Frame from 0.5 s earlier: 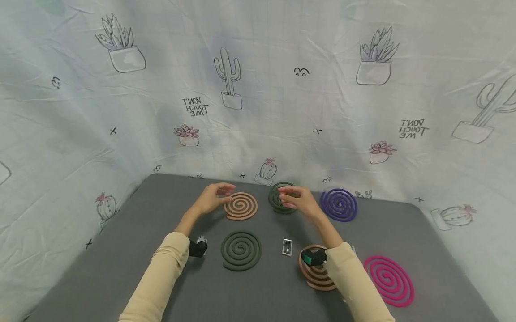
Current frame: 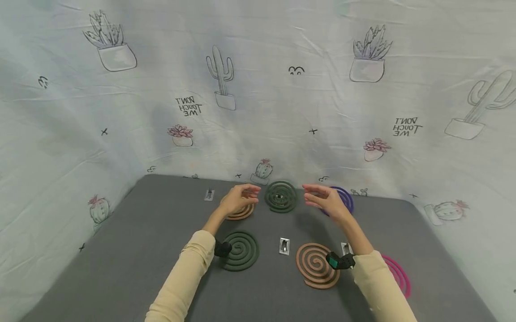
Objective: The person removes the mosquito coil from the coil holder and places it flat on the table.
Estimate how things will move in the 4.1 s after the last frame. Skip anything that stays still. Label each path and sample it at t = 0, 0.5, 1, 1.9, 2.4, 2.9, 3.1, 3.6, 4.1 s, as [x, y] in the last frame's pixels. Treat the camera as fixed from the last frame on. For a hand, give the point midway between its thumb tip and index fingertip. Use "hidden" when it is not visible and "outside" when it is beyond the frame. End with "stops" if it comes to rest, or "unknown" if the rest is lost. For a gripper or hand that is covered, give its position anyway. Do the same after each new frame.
dark green mosquito coil: [281, 197] [281, 197] [282, 194] [283, 194] [285, 192] [289, 192] [292, 193] [299, 197] [306, 200]
left hand: [256, 196] [264, 194] [266, 193] [267, 193] [270, 191] [274, 191] [277, 192] [284, 197] [290, 200]
right hand: [302, 192] [302, 196] [293, 195] [293, 197] [295, 195] [300, 196] [303, 196] [310, 200] [317, 203]

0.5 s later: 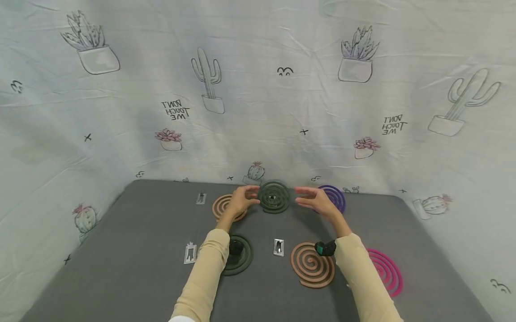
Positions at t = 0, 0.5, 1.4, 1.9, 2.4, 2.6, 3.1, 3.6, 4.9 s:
dark green mosquito coil: [274, 197] [275, 195] [276, 195] [278, 194] [282, 193] [285, 195] [292, 198] [298, 201] [299, 209]
left hand: [257, 196] [259, 194] [260, 194] [262, 193] [267, 193] [269, 194] [277, 198] [283, 201] [283, 209]
right hand: [294, 196] [286, 195] [286, 198] [288, 196] [292, 196] [296, 197] [303, 200] [309, 203] [310, 210]

